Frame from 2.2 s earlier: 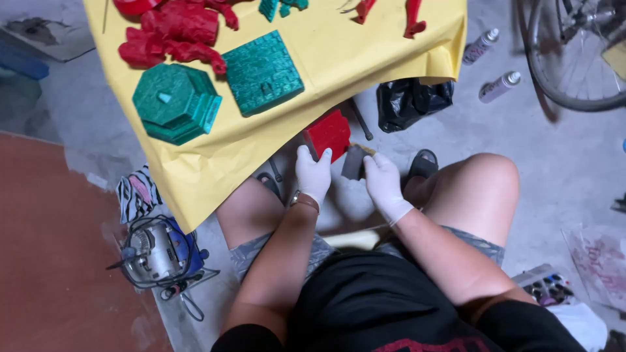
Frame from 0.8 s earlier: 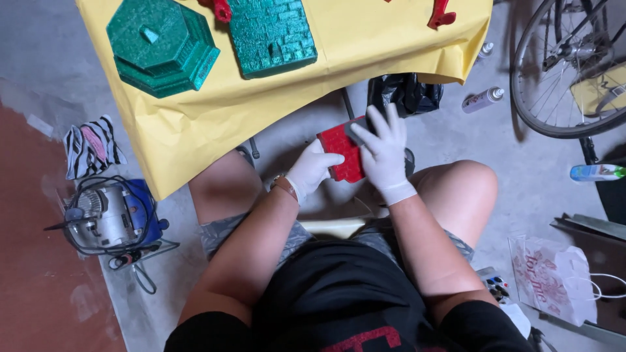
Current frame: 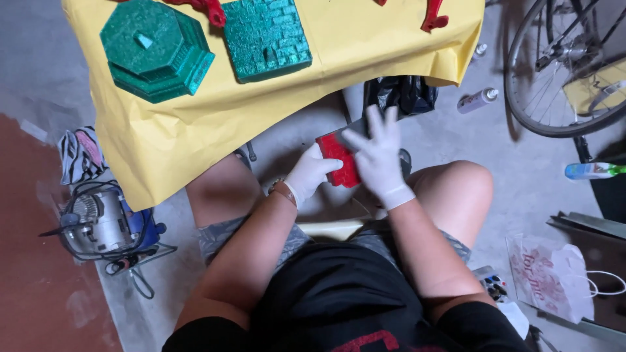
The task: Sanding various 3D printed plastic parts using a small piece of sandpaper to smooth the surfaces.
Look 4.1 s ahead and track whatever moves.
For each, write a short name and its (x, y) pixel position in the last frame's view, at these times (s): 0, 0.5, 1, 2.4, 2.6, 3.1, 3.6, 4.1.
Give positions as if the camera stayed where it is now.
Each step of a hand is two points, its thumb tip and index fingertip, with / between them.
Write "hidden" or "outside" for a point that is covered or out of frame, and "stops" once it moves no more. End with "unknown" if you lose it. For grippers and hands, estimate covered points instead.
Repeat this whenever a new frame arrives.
red brick-textured plate: (340, 158) (340, 160) (345, 155) (342, 157) (340, 155) (338, 146) (335, 153) (334, 141)
small dark gray sandpaper piece: (352, 134) (347, 135) (377, 120) (361, 129) (361, 130) (372, 118) (345, 140) (359, 144)
left hand: (345, 164)/(342, 144) (346, 162)/(345, 144) (344, 165)/(340, 143) (346, 159)/(343, 140) (345, 157)/(341, 138) (339, 160)/(330, 152) (333, 158)/(327, 156) (330, 155)/(322, 151)
right hand: (360, 147)/(346, 133) (350, 146)/(339, 132) (379, 135)/(373, 119) (364, 141)/(360, 122) (361, 144)/(357, 125) (380, 132)/(375, 116) (354, 158)/(341, 139) (362, 161)/(353, 146)

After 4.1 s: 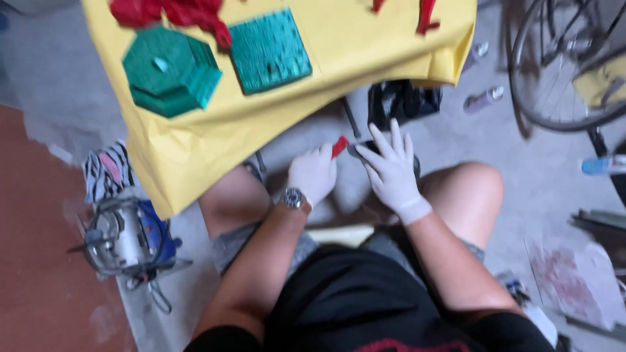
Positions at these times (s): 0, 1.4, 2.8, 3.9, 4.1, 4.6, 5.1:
red brick-textured plate: (338, 148) (329, 86) outside stops
green square brick-textured plate: (269, 51) (269, 51) (273, 57) (351, 148) (340, 163) (334, 166) (340, 149)
small dark gray sandpaper piece: (362, 149) (381, 126) (371, 127) (372, 143) (364, 150) (353, 155) (389, 121)
left hand: (335, 161)/(327, 158) (310, 101)/(285, 74) (298, 51)/outside (365, 186)/(354, 122) (343, 158)/(324, 127) (344, 165)/(336, 150) (342, 159)/(335, 140)
right hand: (366, 165)/(356, 151) (380, 123)/(388, 120) (375, 118)/(379, 116) (377, 134)/(374, 128) (369, 141)/(364, 134) (354, 144)/(349, 139) (391, 119)/(404, 116)

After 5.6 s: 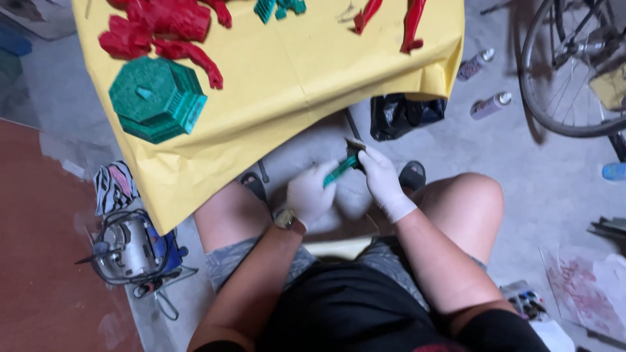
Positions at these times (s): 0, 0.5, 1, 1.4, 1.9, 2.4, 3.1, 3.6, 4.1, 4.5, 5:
green square brick-textured plate: (340, 170) (330, 159) (326, 171) (322, 169) (325, 169) (325, 171) (326, 168) (328, 161) (324, 156) (325, 159) (328, 167)
small dark gray sandpaper piece: (355, 149) (363, 151) (335, 159) hidden hidden hidden hidden hidden (367, 142) (356, 154) (341, 172)
left hand: (334, 181)/(337, 162) (325, 172)/(323, 155) (330, 176)/(325, 167) (323, 173)/(317, 170) (328, 170)/(322, 168) (324, 170)/(325, 163) (317, 171)/(326, 158) (314, 173)/(324, 155) (306, 167)/(317, 157) (311, 168)/(323, 158) (326, 174)/(321, 166)
right hand: (352, 151)/(349, 143) (367, 146)/(375, 143) (343, 171)/(333, 158) (327, 172)/(318, 159) (328, 179)/(317, 165) (335, 170)/(330, 155) (363, 132)/(358, 120) (348, 162)/(337, 148) (383, 156)/(366, 140) (375, 155)/(364, 139) (359, 183)/(338, 170)

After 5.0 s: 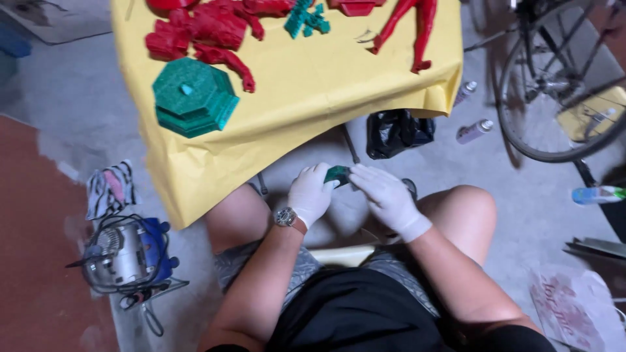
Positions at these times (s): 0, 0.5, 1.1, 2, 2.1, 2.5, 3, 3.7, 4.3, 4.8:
small dark gray sandpaper piece: (352, 179) (365, 152) (363, 154) (362, 157) (371, 154) (376, 156) (381, 158) (340, 171) (332, 181) (325, 190)
left hand: (334, 182)/(330, 175) (336, 178)/(325, 173) (341, 180)/(333, 168) (343, 186)/(334, 171) (344, 186)/(331, 170) (342, 187)/(332, 173) (329, 172)/(319, 157) (327, 167)/(326, 168) (329, 166)/(327, 169) (326, 170)/(325, 173)
right hand: (368, 190)/(351, 177) (376, 166)/(366, 152) (353, 167)/(347, 156) (365, 160)/(360, 152) (373, 158)/(367, 150) (347, 170)/(339, 160) (385, 158)/(385, 149) (358, 187)/(342, 171) (350, 181)/(338, 164) (347, 203)/(327, 190)

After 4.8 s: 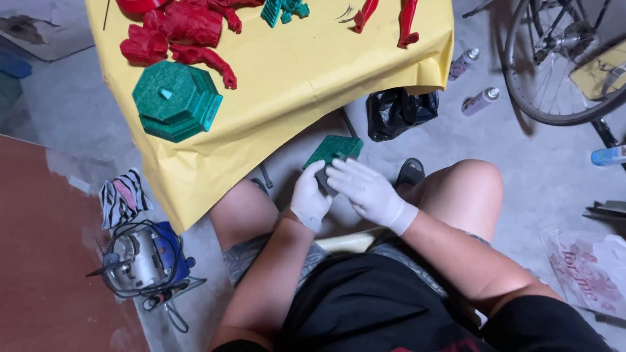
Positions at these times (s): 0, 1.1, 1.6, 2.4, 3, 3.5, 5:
green square brick-textured plate: (334, 155) (334, 151) (335, 150) (341, 154) (346, 150) (320, 164) (320, 155)
small dark gray sandpaper piece: (326, 180) (394, 125) (372, 153) (377, 150) (366, 157) (357, 164) (330, 176)
left hand: (326, 160)/(325, 163) (323, 151)/(323, 153) (327, 157)/(324, 150) (337, 168)/(324, 152) (343, 164)/(333, 151) (321, 152)/(312, 150) (316, 151)/(329, 155)
right hand: (349, 191)/(328, 180) (400, 136)/(395, 120) (380, 153)/(376, 143) (364, 149)/(368, 144) (365, 160)/(374, 143) (366, 164)/(364, 156) (348, 193)/(330, 185)

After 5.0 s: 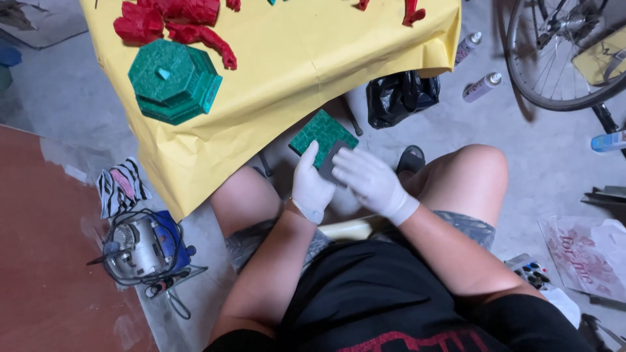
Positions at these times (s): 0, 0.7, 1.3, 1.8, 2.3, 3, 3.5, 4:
green square brick-textured plate: (323, 141) (321, 152) (319, 148) (325, 149) (323, 149) (340, 147) (342, 134) (332, 74)
small dark gray sandpaper piece: (333, 162) (338, 161) (335, 158) (385, 131) (345, 150) (398, 129) (376, 148) (384, 135)
left hand: (318, 136)/(332, 141) (321, 142)/(327, 147) (320, 145)/(322, 146) (334, 158)/(320, 147) (316, 151)/(322, 149) (333, 152)/(330, 140) (336, 142)/(329, 128) (306, 105)/(325, 66)
right hand: (351, 179)/(333, 171) (342, 175)/(334, 161) (342, 166)/(335, 156) (392, 140)/(385, 128) (364, 165)/(349, 152) (406, 133)/(403, 130) (382, 153)/(381, 147) (397, 130)/(400, 131)

